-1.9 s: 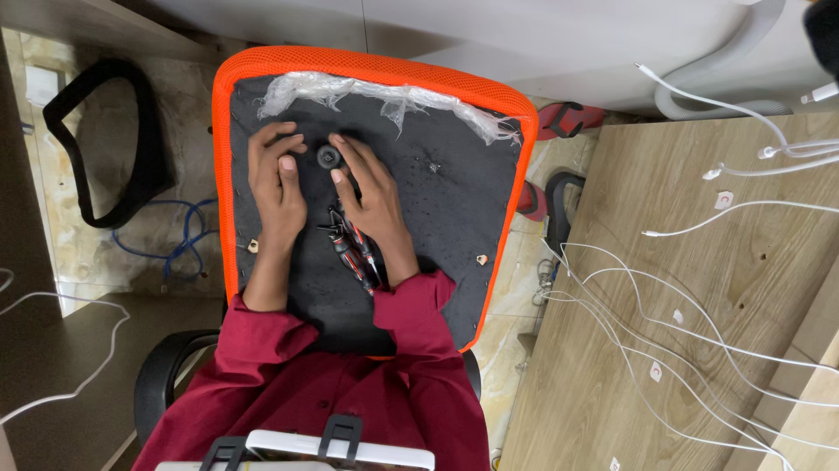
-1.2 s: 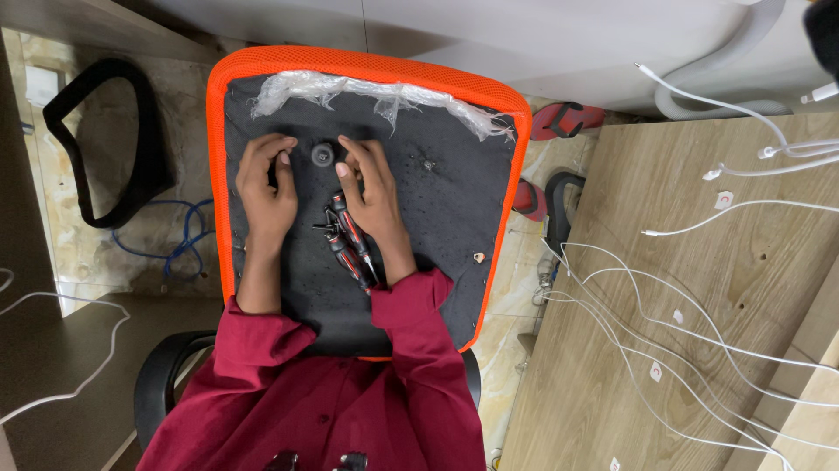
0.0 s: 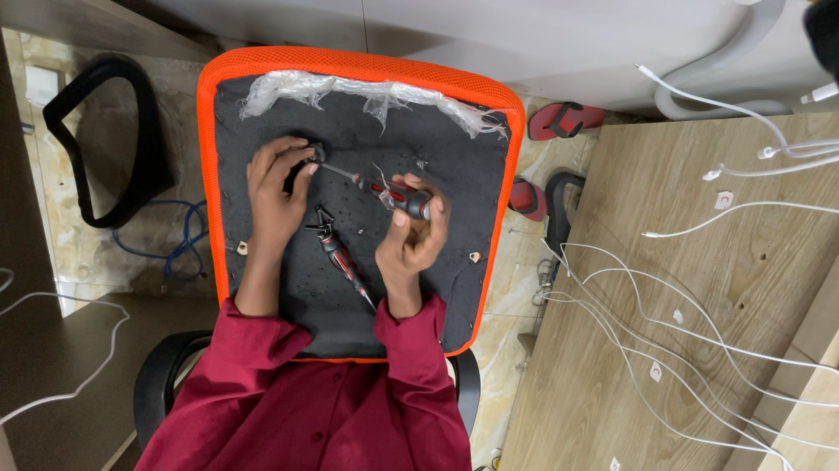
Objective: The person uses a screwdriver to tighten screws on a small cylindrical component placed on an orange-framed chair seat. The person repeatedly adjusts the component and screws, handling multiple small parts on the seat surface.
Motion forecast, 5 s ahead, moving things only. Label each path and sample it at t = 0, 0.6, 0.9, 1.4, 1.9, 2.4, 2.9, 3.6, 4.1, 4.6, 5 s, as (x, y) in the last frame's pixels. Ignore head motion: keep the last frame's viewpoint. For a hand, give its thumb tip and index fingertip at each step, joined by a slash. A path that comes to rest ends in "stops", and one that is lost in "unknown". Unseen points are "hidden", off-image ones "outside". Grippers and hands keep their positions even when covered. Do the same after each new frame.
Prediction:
red and black screwdriver: (389, 195) (334, 168) (305, 177) (314, 165) (321, 169) (321, 160) (315, 169) (309, 177) (298, 179) (313, 164) (304, 176)
small black cylindrical component: (316, 153) (315, 152) hidden hidden hidden (299, 148) (300, 148) (316, 150) (315, 150) (308, 145) (315, 146)
left hand: (314, 168)/(310, 152) (312, 165)/(309, 153) (319, 171)/(310, 151) (319, 170)/(311, 148) (314, 172)/(312, 148) (312, 176)/(278, 126) (316, 171)/(293, 130) (324, 173)/(308, 134) (312, 173)/(300, 139) (295, 174)/(297, 139) (316, 170)/(300, 139)
right hand: (402, 210)/(436, 196) (337, 183)/(350, 167) (303, 191)/(307, 181) (300, 171)/(312, 159) (305, 174)/(321, 160) (318, 175)/(329, 160) (313, 177)/(314, 165) (298, 183)/(303, 179) (291, 192)/(289, 184) (306, 187)/(312, 171) (304, 185)/(299, 177)

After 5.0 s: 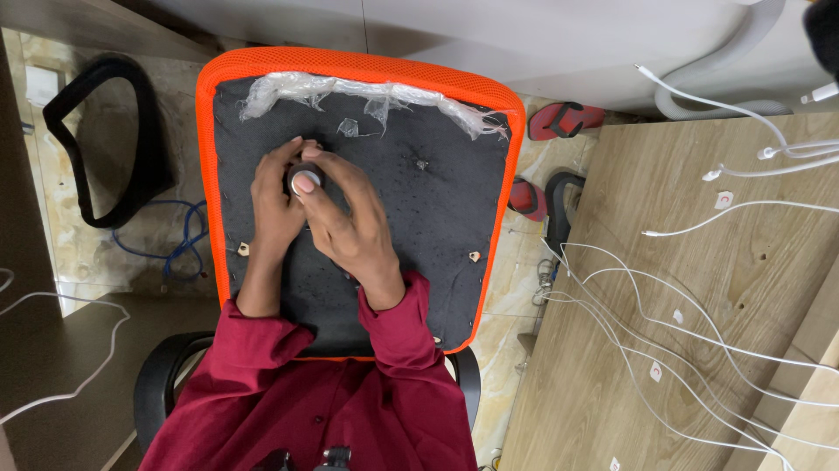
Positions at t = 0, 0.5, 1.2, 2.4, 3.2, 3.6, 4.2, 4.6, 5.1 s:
red and black screwdriver: (304, 177) (294, 182) (302, 178) (299, 179) (317, 179) (312, 192) (293, 198) stops
left hand: (316, 170)/(300, 139) (314, 173)/(304, 139) (282, 165)/(292, 147) (315, 175)/(299, 138) (326, 177)/(317, 143) (322, 174)/(319, 143) (316, 172)/(317, 136) (315, 172)/(316, 136) (319, 176)/(317, 147)
right hand: (304, 185)/(299, 177) (297, 192)/(301, 178) (305, 190)/(299, 179) (301, 186)/(290, 178) (315, 193)/(320, 185) (316, 207)/(308, 198) (295, 211)/(284, 208) (298, 203)/(288, 204) (292, 204)/(287, 208)

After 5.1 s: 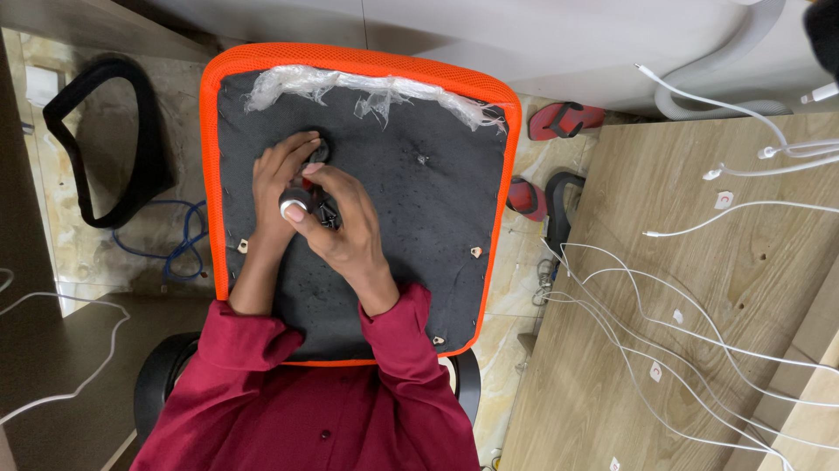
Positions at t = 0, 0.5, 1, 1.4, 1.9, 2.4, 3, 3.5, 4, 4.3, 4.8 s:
red and black screwdriver: (296, 198) (301, 176) (324, 175) (321, 166) (318, 169) (314, 178) (314, 174) (314, 170) (315, 179) (321, 176) (320, 173)
left hand: (320, 171)/(318, 142) (318, 166)/(312, 132) (321, 170)/(311, 128) (314, 163)/(313, 126) (320, 165)/(304, 132) (322, 167)/(309, 130) (306, 166)/(308, 126) (315, 169)/(305, 132) stops
right hand: (293, 198)/(288, 201) (303, 183)/(299, 178) (305, 184)/(323, 182) (316, 178)/(322, 169) (304, 186)/(319, 170) (298, 184)/(315, 180) (314, 182)/(324, 176) (313, 183)/(322, 176) (300, 181)/(313, 188) (305, 177)/(321, 182) (314, 181)/(319, 178)

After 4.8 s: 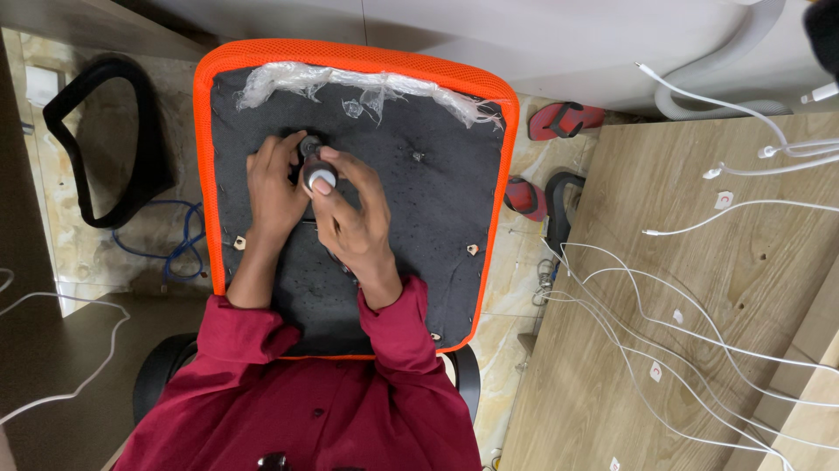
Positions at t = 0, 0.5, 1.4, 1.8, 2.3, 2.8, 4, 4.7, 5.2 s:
red and black screwdriver: (319, 173) (316, 170) (300, 175) (372, 191) (396, 170) (371, 171) stops
left hand: (314, 164)/(304, 134) (313, 164)/(302, 135) (315, 168)/(302, 134) (316, 162)/(301, 135) (314, 148)/(304, 140) (317, 146)/(306, 142) (335, 161)/(309, 122) (328, 178)/(319, 140) (328, 164)/(306, 127)
right hand: (313, 181)/(318, 178) (313, 182)/(318, 176) (304, 187)/(305, 183) (357, 188)/(415, 188) (401, 161)/(439, 143) (374, 158)/(408, 130) stops

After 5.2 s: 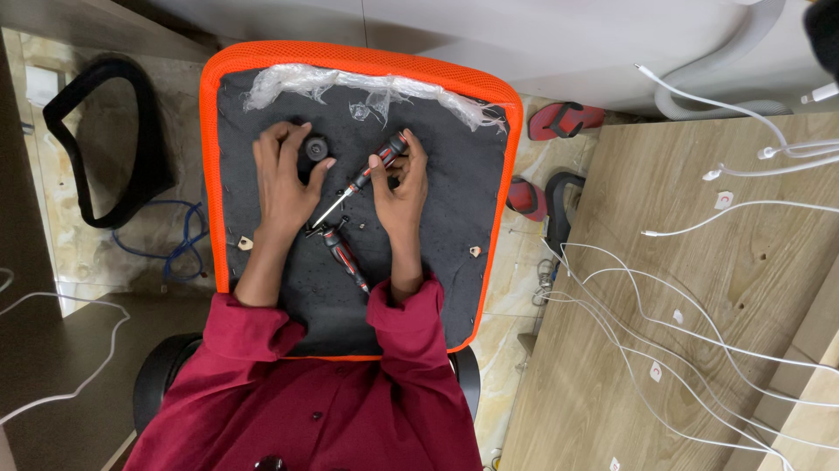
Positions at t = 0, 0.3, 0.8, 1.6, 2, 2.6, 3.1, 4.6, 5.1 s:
left hand: (329, 163)/(307, 126) (330, 173)/(308, 132) (332, 166)/(300, 128) (328, 163)/(305, 125) (329, 162)/(304, 127) (320, 175)/(333, 146) (336, 177)/(330, 145) (330, 178)/(325, 144) (331, 166)/(308, 132)

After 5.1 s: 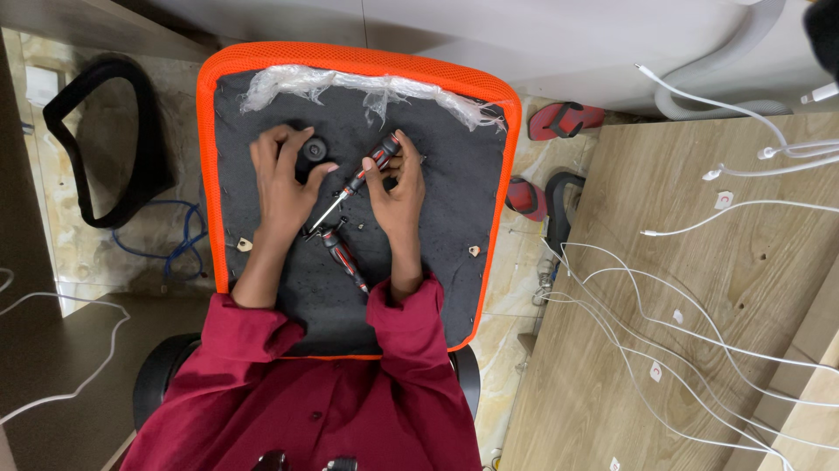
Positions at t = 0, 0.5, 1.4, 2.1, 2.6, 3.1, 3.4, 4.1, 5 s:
left hand: (331, 166)/(309, 132) (309, 164)/(325, 146) (329, 172)/(321, 140) (329, 170)/(319, 143) (325, 163)/(325, 137) (317, 173)/(327, 144) (318, 168)/(327, 142) (323, 163)/(319, 136) (327, 179)/(324, 145)

